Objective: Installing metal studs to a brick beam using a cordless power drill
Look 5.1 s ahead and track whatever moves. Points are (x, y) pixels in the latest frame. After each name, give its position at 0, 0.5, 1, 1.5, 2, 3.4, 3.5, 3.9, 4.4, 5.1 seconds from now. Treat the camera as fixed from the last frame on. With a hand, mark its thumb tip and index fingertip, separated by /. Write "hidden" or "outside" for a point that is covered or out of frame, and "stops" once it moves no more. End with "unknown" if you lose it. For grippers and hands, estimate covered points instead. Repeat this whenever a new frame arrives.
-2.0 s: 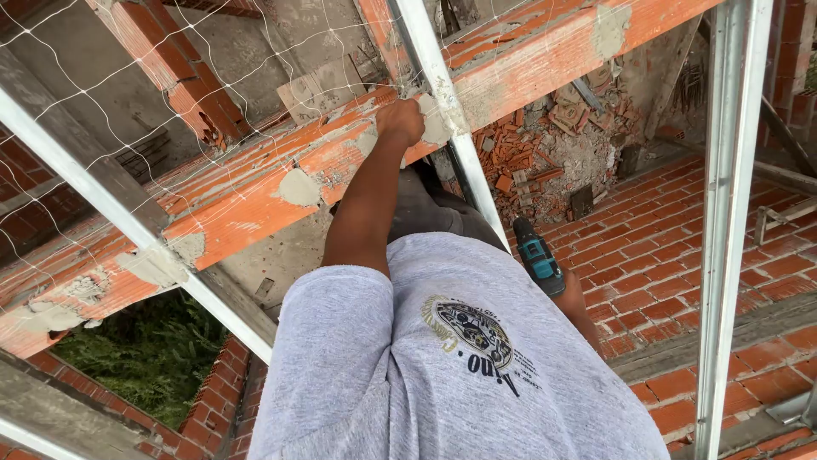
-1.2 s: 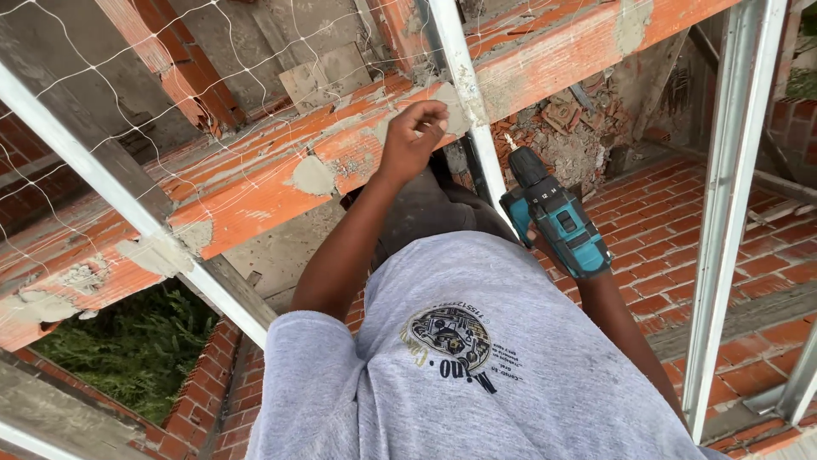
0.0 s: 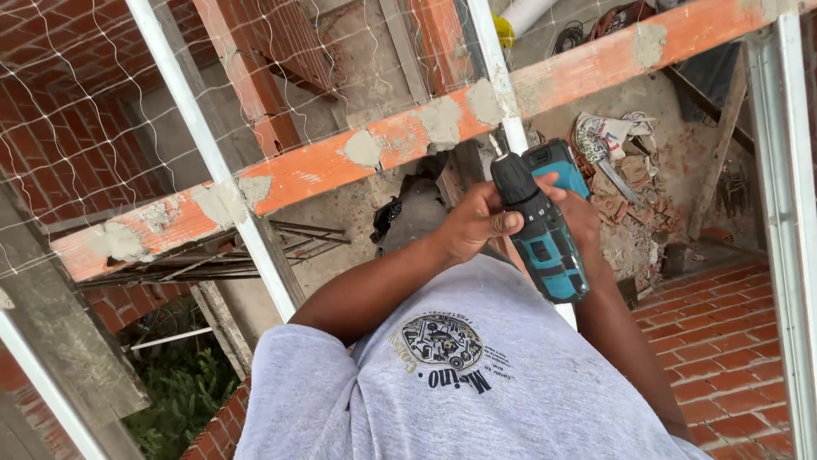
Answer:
teal and black cordless drill: (541, 236) (542, 306) (481, 286) (426, 222) (399, 179) (520, 168) (513, 171) (541, 127) (541, 77) (546, 84)
left hand: (532, 220)/(548, 189) (520, 294)/(534, 244) (445, 275)/(457, 228) (360, 219)/(389, 152) (328, 169)/(351, 121) (371, 251)/(369, 247) (367, 237)/(366, 234) (363, 212)/(367, 216) (388, 123)/(388, 114) (392, 131)/(392, 126)
right hand: (540, 189)/(535, 177) (529, 287)/(517, 284) (470, 275)/(460, 272) (432, 218)/(424, 214) (408, 193)/(404, 189) (512, 172)/(514, 166) (506, 175)/(508, 169) (524, 145)/(528, 141) (533, 90)/(538, 88) (539, 101)/(546, 100)

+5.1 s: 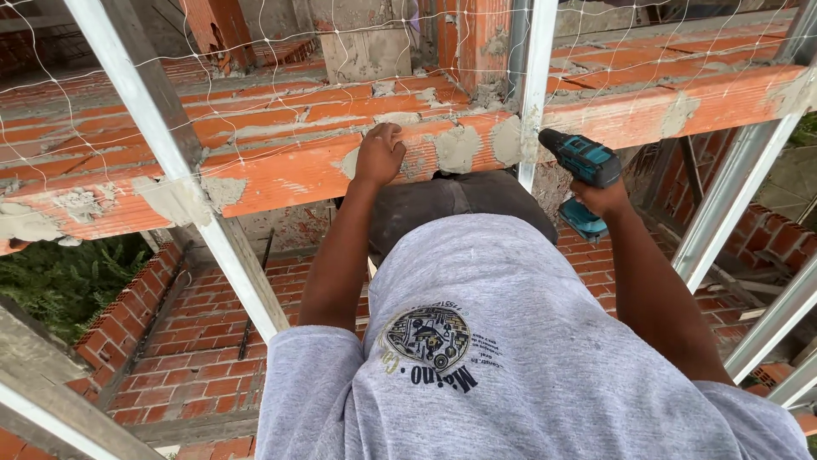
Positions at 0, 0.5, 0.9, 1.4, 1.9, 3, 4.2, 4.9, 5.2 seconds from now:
teal and black cordless drill: (583, 160) (587, 160) (573, 165) (582, 159) (583, 159) (622, 228) (511, 231) (473, 281) (458, 280)
left hand: (400, 144)/(400, 132) (402, 146)/(402, 133) (403, 148)/(403, 135) (408, 150)/(407, 138) (397, 156)/(398, 145) (342, 176)/(339, 167) (316, 238)/(313, 224) (167, 174)/(164, 180) (141, 189)/(138, 195)
right hand: (570, 178)/(576, 174) (572, 182)/(579, 180) (586, 185)/(588, 174) (579, 183)/(588, 173) (581, 178)/(594, 174) (616, 258)/(634, 247) (511, 257)/(510, 244) (453, 301)/(461, 287) (425, 303)/(431, 287)

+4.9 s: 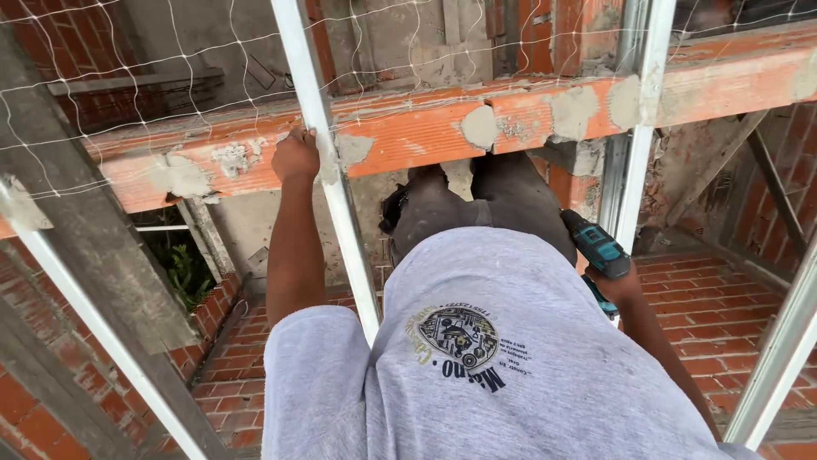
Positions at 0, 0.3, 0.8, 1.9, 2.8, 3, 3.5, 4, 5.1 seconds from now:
teal and black cordless drill: (597, 247) (581, 245) (577, 240) (543, 203) (531, 208) (521, 212) (526, 218) stops
left hand: (314, 130)/(306, 140) (287, 146)/(281, 155) (287, 141)/(282, 148) (293, 142)/(289, 148) (292, 144)/(290, 147) (297, 146)/(290, 149) stops
right hand: (575, 269)/(581, 256) (543, 272)/(547, 258) (565, 265)/(575, 251) (535, 233)/(536, 225) (542, 228)/(541, 224) (528, 226)/(531, 221) (528, 232)/(529, 218) (528, 238)/(533, 224) (523, 244)/(527, 226)

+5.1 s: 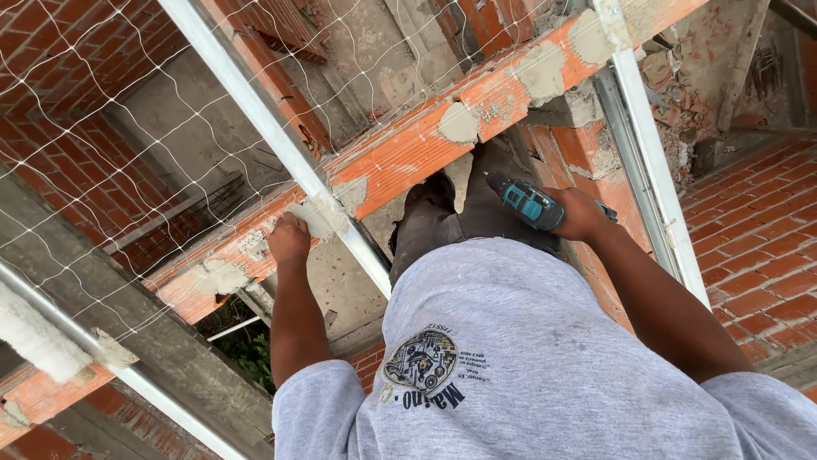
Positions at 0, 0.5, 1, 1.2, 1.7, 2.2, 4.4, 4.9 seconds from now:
teal and black cordless drill: (527, 202) (532, 204) (539, 197) (546, 173) (565, 98) (577, 101) (466, 73) (509, 74)
left hand: (299, 217)/(294, 225) (300, 217)/(294, 225) (298, 216)/(291, 224) (295, 216)/(290, 222) (277, 218)/(282, 220) (161, 67)/(176, 67) unknown
right hand: (537, 221)/(535, 202) (541, 218)/(535, 201) (547, 213)/(540, 191) (556, 199)/(550, 173) (574, 119)/(561, 88) (575, 132)/(583, 125) (463, 91)/(468, 67) (522, 98)/(520, 81)

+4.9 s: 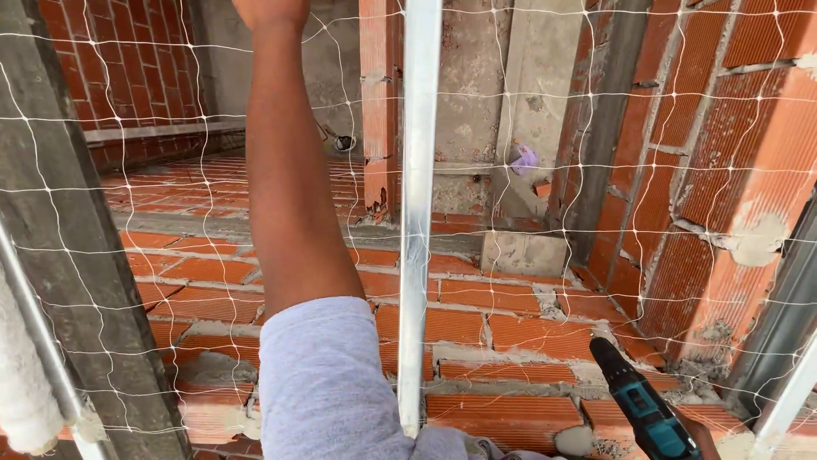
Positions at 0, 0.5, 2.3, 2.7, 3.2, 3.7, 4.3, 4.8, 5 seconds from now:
teal and black cordless drill: (645, 405) (635, 414) outside outside outside outside stops
right hand: (651, 455)/(648, 414) (630, 430)/(630, 414) outside outside outside outside outside outside outside

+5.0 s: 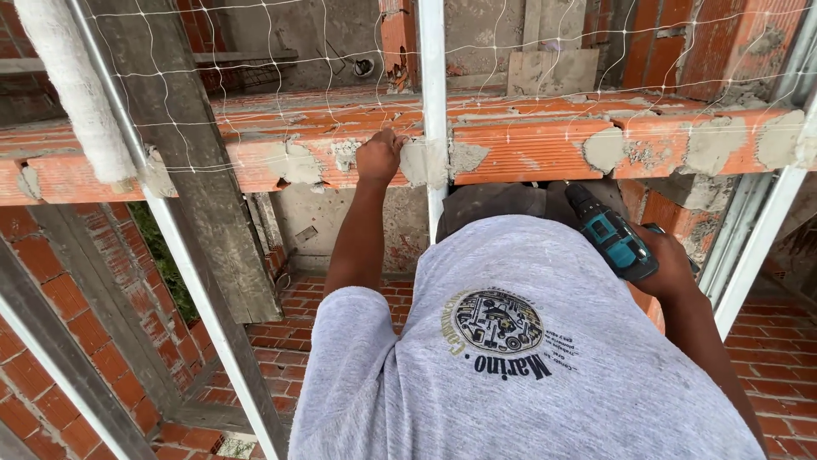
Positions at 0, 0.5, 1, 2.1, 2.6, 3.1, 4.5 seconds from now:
teal and black cordless drill: (611, 235) (607, 227) (604, 212) (572, 211) (538, 221) (539, 213) (483, 178)
left hand: (405, 136)/(390, 142) (407, 143)/(391, 151) (403, 139)/(389, 144) (420, 183)/(424, 170) (471, 189)/(475, 179) (468, 188)/(470, 175) (455, 157)/(460, 157)
right hand: (617, 257)/(612, 234) (618, 247)/(608, 223) (617, 232)/(605, 207) (577, 218)/(570, 205) (541, 232)/(532, 219) (542, 229)/(537, 218) (505, 189)/(496, 167)

